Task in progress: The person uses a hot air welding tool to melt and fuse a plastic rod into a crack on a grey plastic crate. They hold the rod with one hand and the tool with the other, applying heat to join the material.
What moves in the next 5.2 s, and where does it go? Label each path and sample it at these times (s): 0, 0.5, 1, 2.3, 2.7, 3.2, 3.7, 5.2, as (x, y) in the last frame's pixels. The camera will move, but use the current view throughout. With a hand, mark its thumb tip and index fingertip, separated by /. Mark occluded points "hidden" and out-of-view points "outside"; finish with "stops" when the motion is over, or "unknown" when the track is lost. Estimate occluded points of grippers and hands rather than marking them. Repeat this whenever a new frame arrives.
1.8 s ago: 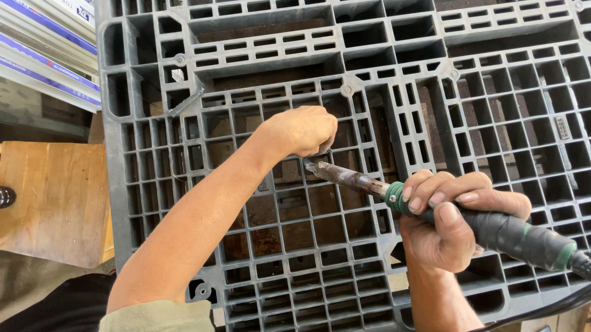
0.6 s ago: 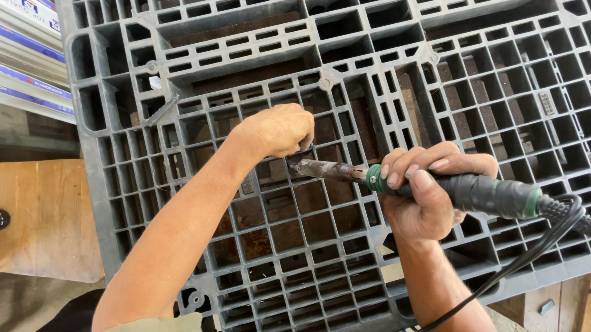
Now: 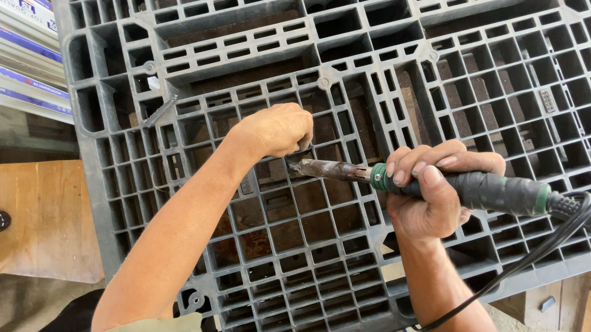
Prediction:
right hand: (431, 167)/(456, 162) (432, 158)/(454, 159) (436, 154)/(455, 155) (436, 159)/(458, 160) (440, 165)/(462, 164) (431, 164)/(456, 164) (439, 155)/(454, 157) (453, 157)/(463, 166)

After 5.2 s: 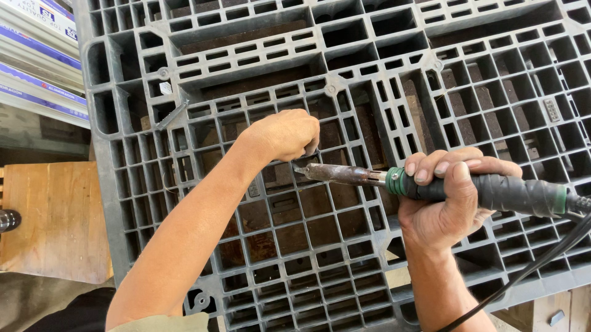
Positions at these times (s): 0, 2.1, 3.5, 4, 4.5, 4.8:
welding tool with black and green handle: (427, 185) (531, 225) hidden hidden hidden (452, 198)
grey plastic filler rod: (172, 115) (172, 115) (163, 148) (249, 174) (291, 174) hidden
left hand: (295, 149)/(306, 156) (293, 156)/(300, 156) (156, 153)/(148, 143) (241, 177)/(242, 168) (280, 174)/(286, 176) (287, 174)/(291, 174)
right hand: (459, 163)/(471, 171) outside/(583, 241) unknown

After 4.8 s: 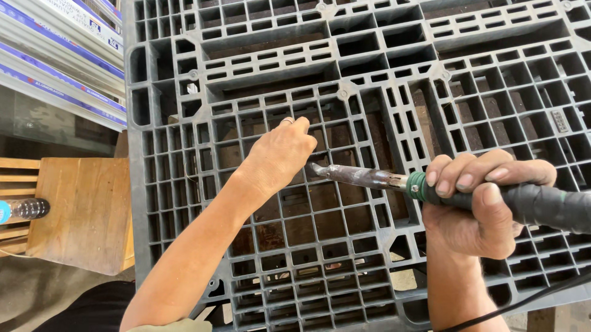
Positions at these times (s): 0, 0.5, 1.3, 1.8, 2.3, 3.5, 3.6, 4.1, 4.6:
welding tool with black and green handle: (448, 191) (449, 195) (434, 187) (428, 180) (436, 175) (439, 175) (438, 176) (427, 193) (439, 189)
left hand: (295, 154)/(300, 155) (293, 142)/(301, 147) (296, 143)/(304, 145) (297, 142)/(307, 143) (312, 139)/(317, 131) (310, 146)/(314, 134) (310, 145)/(314, 133) (311, 147)/(315, 135) (317, 146)/(321, 132)
right hand: (488, 184)/(494, 185) (491, 191)/(496, 191) (468, 182)/(467, 183) (457, 176)/(462, 169) (504, 189)/(471, 164) (451, 199)/(450, 157) (450, 202)/(453, 159) (424, 232)/(436, 177) (425, 221)/(441, 175)

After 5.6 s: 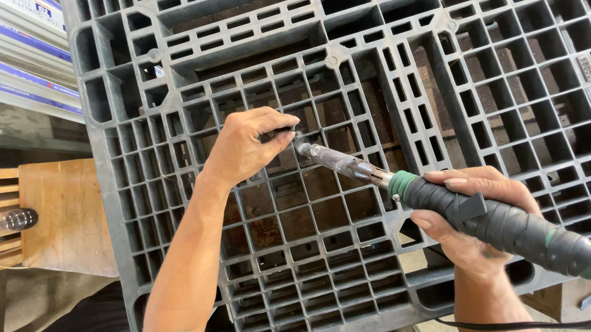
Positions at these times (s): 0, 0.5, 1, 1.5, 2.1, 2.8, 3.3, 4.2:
welding tool with black and green handle: (432, 196) (431, 192) (432, 191) (434, 191) (434, 185) (434, 188) (434, 186) (440, 188)

